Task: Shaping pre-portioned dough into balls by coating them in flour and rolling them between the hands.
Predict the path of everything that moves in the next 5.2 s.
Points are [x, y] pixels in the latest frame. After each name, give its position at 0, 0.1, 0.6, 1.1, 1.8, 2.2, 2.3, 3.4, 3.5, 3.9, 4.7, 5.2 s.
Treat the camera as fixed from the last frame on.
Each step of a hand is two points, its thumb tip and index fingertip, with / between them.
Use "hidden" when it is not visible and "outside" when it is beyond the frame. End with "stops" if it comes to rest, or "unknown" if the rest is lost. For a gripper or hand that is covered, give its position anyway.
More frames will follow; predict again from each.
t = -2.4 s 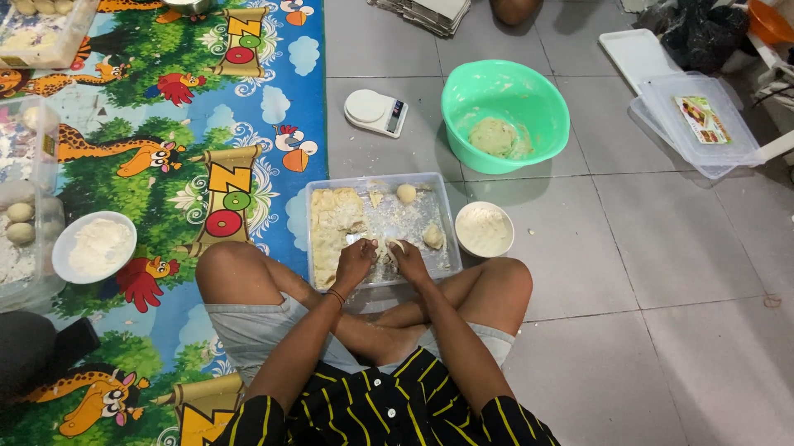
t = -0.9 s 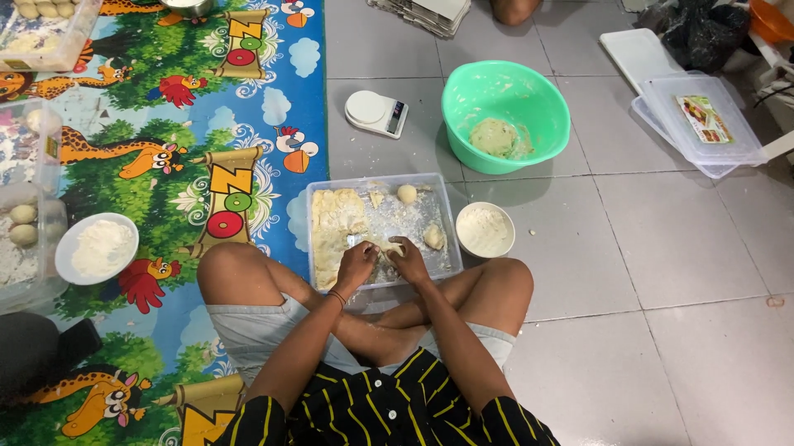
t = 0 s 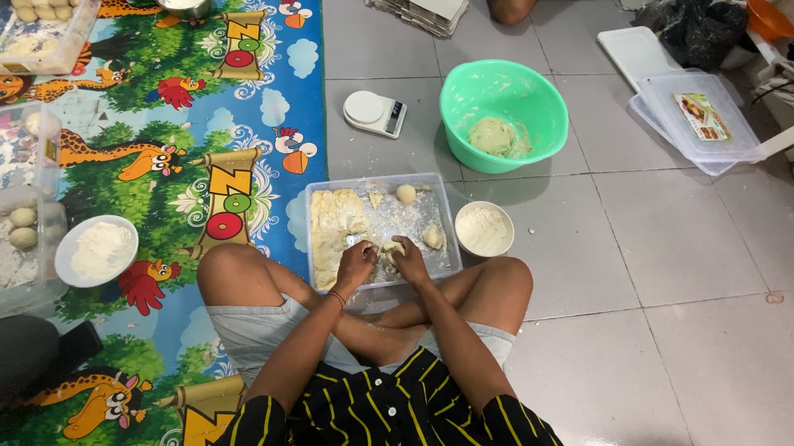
pale dough piece: [391, 248] [393, 248] [389, 249] [385, 249] [382, 252] [370, 254] [365, 259] [353, 251] [351, 251] [356, 256] [362, 249] [368, 245]
left hand: [376, 247]/[375, 249] [375, 247]/[375, 251] [381, 246]/[374, 242] [379, 247]/[379, 250] [377, 247]/[376, 251] [368, 237]/[370, 245] [362, 235]/[371, 249] [347, 237]/[352, 241] [339, 233]/[354, 238] [348, 233]/[356, 252] [355, 239]/[365, 247] [360, 236]/[365, 240]
right hand: [396, 254]/[394, 241] [395, 249]/[395, 239] [386, 251]/[391, 241] [392, 247]/[397, 241] [387, 251]/[390, 252] [381, 259]/[378, 257] [376, 264]/[372, 259] [384, 255]/[384, 255] stops

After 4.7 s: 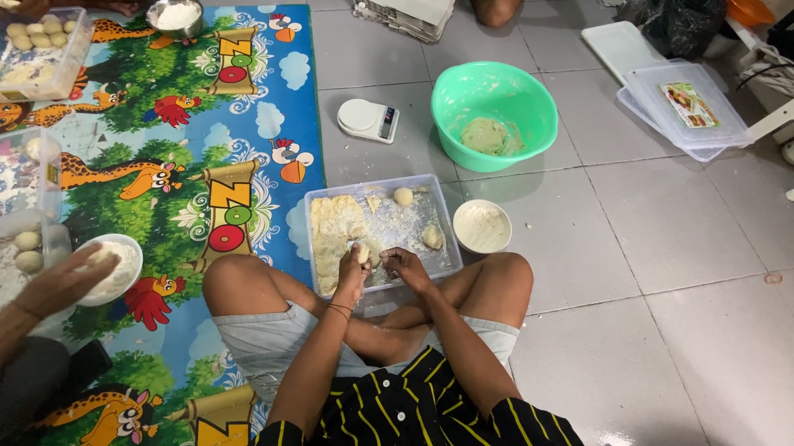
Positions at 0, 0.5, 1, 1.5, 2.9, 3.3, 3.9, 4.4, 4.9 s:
pale dough piece: [362, 253] [368, 248] [365, 258] [363, 260] [381, 249] [383, 250] [380, 251] stops
left hand: [355, 244]/[365, 251] [359, 240]/[365, 243] [361, 240]/[367, 245] [359, 243]/[369, 252] [378, 249]/[378, 242] [378, 248]/[375, 249] stops

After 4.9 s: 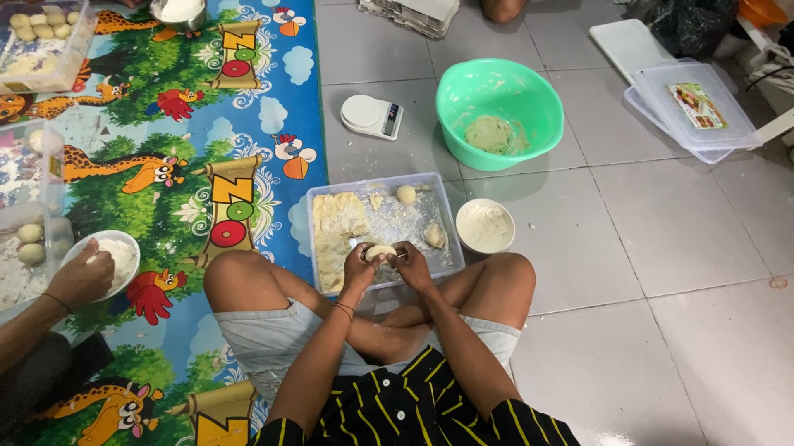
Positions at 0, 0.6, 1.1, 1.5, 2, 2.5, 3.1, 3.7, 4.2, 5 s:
right hand: [388, 252]/[393, 249] [394, 255]/[397, 242] [387, 254]/[391, 249] [386, 256]/[389, 250] [394, 247]/[396, 248] [387, 252]/[389, 255] [381, 257]/[386, 265] [386, 251]/[394, 265] [386, 253]/[389, 263] [391, 251]/[391, 254]

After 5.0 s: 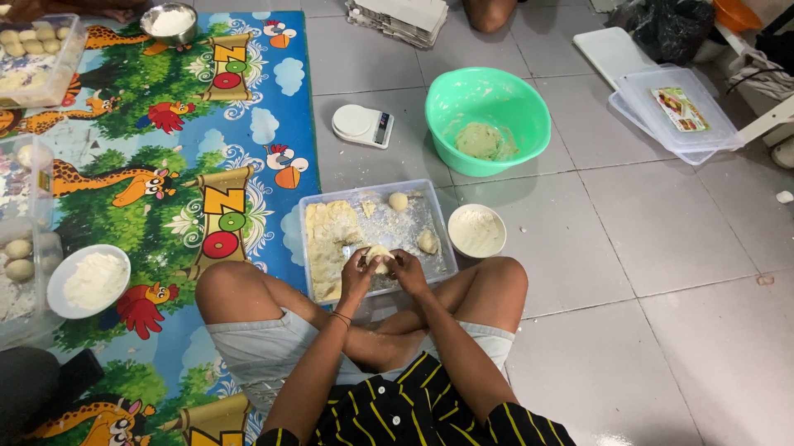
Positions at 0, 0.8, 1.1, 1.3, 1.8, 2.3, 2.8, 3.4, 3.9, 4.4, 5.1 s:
left hand: [378, 254]/[371, 248] [380, 255]/[374, 251] [371, 256]/[368, 253] [376, 255]/[370, 252] [372, 255]/[364, 251] [374, 257]/[368, 253] [378, 261]/[372, 253] [379, 259]/[380, 263] [383, 263]/[382, 270] [381, 264]/[379, 275] [376, 261]/[377, 266]

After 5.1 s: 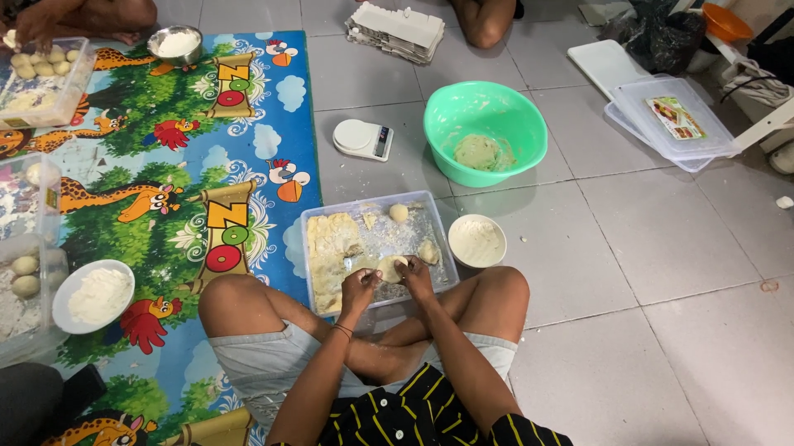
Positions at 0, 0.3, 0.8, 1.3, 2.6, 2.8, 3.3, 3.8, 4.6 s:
left hand: [377, 270]/[379, 275] [377, 270]/[375, 272] [376, 269]/[376, 273] [378, 270]/[374, 273] [375, 266]/[374, 269] [372, 267]/[373, 273] [375, 266]/[377, 270] [371, 266]/[369, 269] [367, 257]/[362, 263]
right hand: [397, 260]/[398, 261] [394, 260]/[396, 262] [395, 260]/[397, 262] [390, 266]/[393, 265] [389, 266]/[391, 270] [388, 266]/[390, 270] [387, 269]/[388, 273] [381, 274]/[384, 270] [383, 268]/[384, 261]

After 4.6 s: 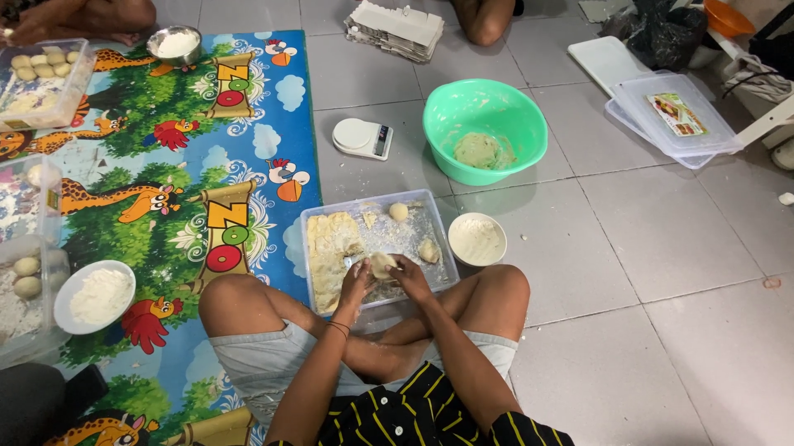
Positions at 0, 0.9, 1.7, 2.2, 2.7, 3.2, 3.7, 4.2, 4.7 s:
pale dough piece: [381, 266] [370, 272] [394, 246] [406, 242] [395, 242] [391, 253] [382, 253] [390, 257] [389, 247]
left hand: [368, 255]/[364, 261] [355, 253]/[378, 252] [397, 220]/[387, 217] [361, 221]/[362, 222] [362, 227]/[361, 228] [362, 241]/[360, 241] stops
right hand: [384, 266]/[385, 259] [375, 259]/[384, 239] [403, 214]/[387, 223] [422, 217]/[400, 227] [400, 215]/[391, 225] [398, 225]/[392, 245] [388, 239]/[381, 242] [392, 237]/[385, 239] [400, 234]/[386, 231]

